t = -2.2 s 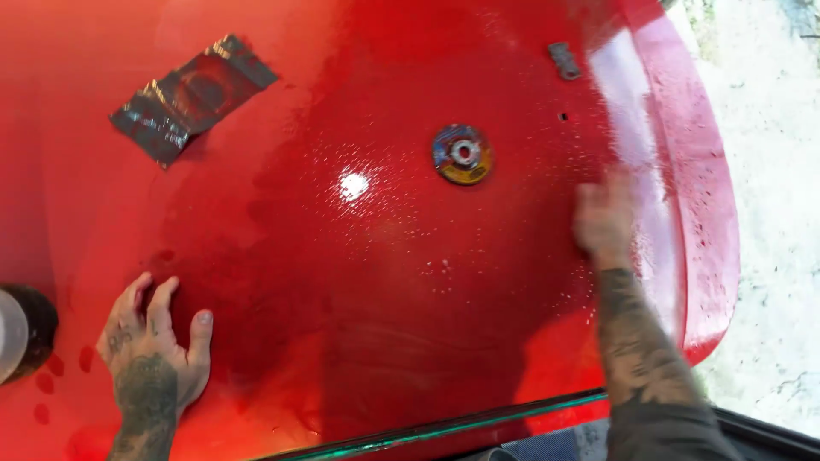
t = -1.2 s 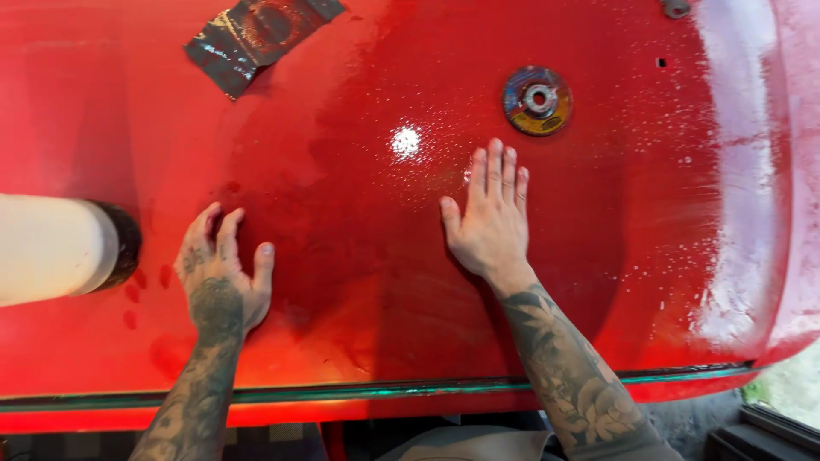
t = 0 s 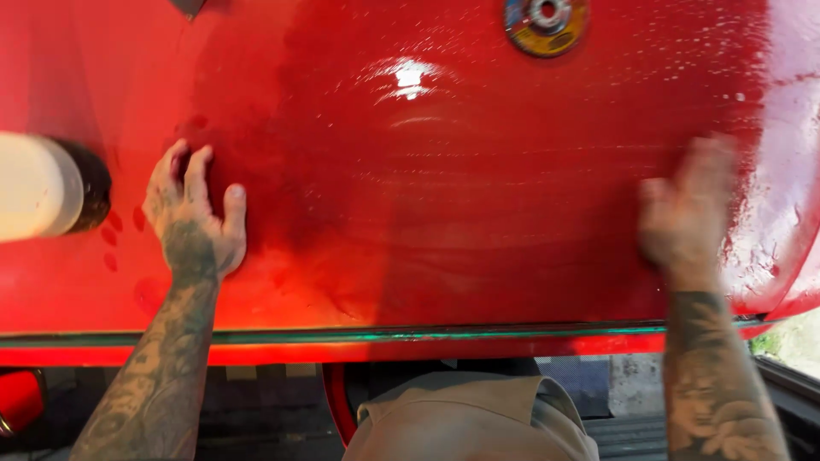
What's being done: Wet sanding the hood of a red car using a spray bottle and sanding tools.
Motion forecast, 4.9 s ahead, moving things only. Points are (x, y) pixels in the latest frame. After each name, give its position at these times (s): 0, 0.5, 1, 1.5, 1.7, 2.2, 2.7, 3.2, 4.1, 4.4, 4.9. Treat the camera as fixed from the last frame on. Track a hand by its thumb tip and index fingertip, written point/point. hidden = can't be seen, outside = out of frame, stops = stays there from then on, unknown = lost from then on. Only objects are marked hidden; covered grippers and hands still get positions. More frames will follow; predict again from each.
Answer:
right hand: (651, 184)/(706, 144) (434, 164)/(486, 105) (341, 246)/(349, 177) (585, 248)/(629, 189) (734, 232)/(798, 220) (387, 196)/(419, 128) (379, 281)/(383, 214) (639, 246)/(692, 202) (362, 256)/(380, 188) (466, 236)/(490, 177) (605, 221)/(660, 186)

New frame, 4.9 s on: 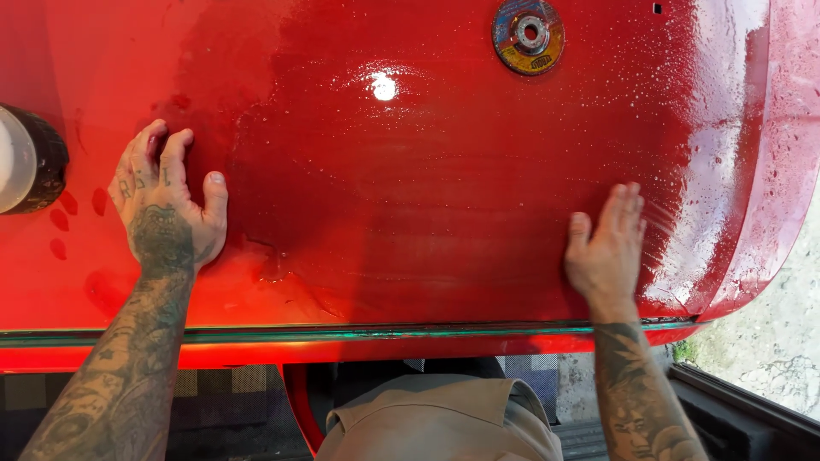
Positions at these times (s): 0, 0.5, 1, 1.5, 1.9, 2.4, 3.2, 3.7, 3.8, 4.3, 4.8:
small gray sanding piece: hidden hidden hidden hidden outside outside (617, 41) (551, 115) (555, 117) (455, 182) (430, 126)
left hand: (217, 179)/(186, 141) (212, 180)/(182, 137) (212, 179)/(182, 138) (209, 176)/(179, 140) (213, 173)/(181, 133) (211, 176)/(180, 129) (218, 173)/(189, 127) (205, 168)/(172, 126) stops
right hand: (575, 214)/(620, 184) (384, 259)/(402, 195) (484, 252)/(504, 201) (617, 235)/(648, 203) (547, 160)/(590, 120) (586, 43)/(634, 8) (587, 100)/(613, 73) (490, 162)/(548, 118) (478, 159)/(545, 117) (402, 254)/(454, 171) (381, 216)/(440, 135)

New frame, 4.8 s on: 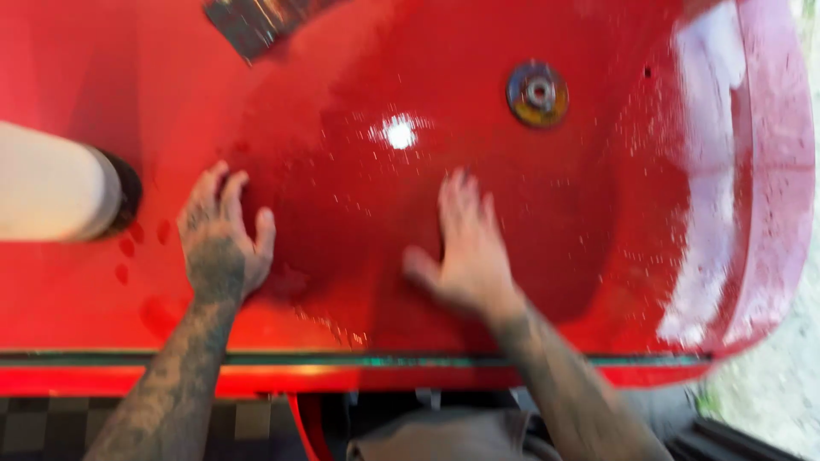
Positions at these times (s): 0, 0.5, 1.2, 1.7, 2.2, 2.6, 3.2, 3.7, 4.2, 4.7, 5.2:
small gray sanding piece: (459, 175) (444, 184) (424, 196) hidden hidden hidden hidden hidden hidden (428, 167) hidden
left hand: (264, 215)/(238, 178) (264, 224)/(235, 186) (260, 223)/(233, 184) (264, 226)/(237, 190) (262, 225)/(235, 188) (266, 225)/(241, 188) (267, 220)/(241, 184) (261, 221)/(238, 192) stops
right hand: (414, 252)/(464, 182) (428, 229)/(479, 165) (396, 273)/(432, 195) (385, 239)/(430, 165) (378, 270)/(414, 193) (362, 314)/(390, 228) (425, 285)/(476, 211) (502, 269)/(558, 214) (581, 242)/(628, 207) (364, 246)/(413, 169) (572, 183)/(619, 164)

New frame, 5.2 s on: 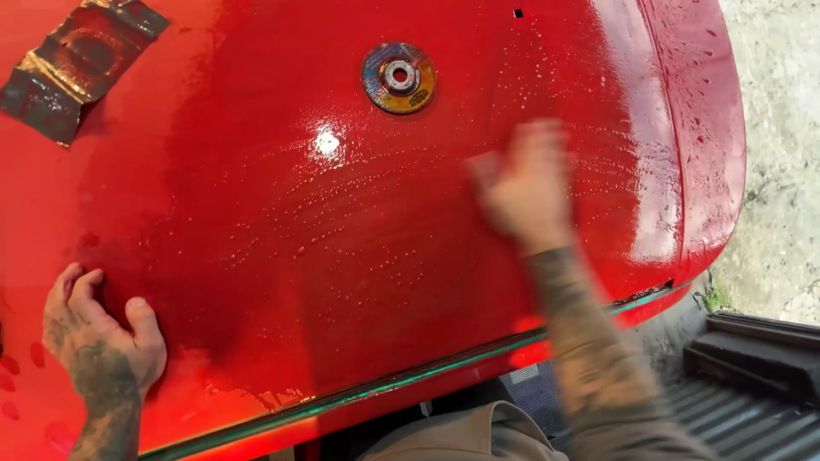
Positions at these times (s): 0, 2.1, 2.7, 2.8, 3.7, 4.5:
left hand: (138, 299)/(97, 275) (136, 299)/(105, 273) (125, 308)/(79, 283) (128, 312)/(83, 281) (134, 306)/(84, 279) (126, 310)/(75, 282)
right hand: (477, 164)/(526, 129) (501, 184)/(559, 143) (552, 193)/(606, 160) (515, 197)/(571, 164) (185, 279)/(221, 191) (199, 358)/(224, 258)

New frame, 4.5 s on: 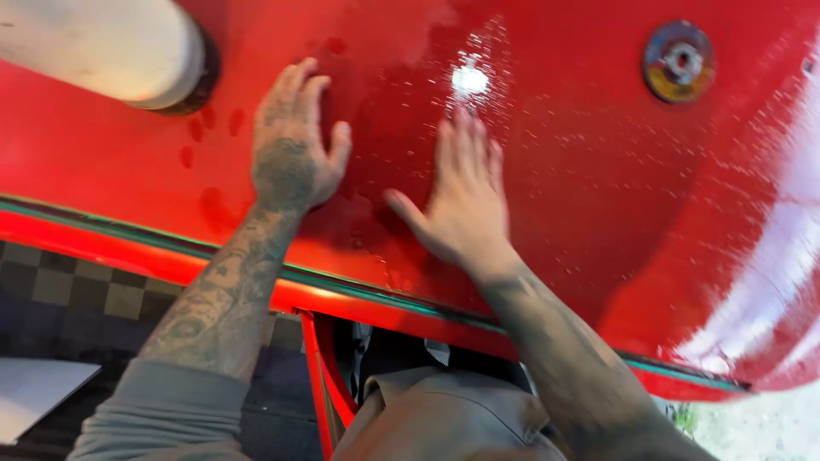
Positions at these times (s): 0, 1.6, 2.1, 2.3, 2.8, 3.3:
blue and yellow grinding disc: (679, 61) (679, 61) (679, 61) (679, 61) (611, 8) (605, 9)
right hand: (387, 204)/(452, 131) (486, 308)/(553, 254) (758, 318)/(810, 323) (814, 242)/outside (460, 216)/(528, 140) (806, 247)/outside

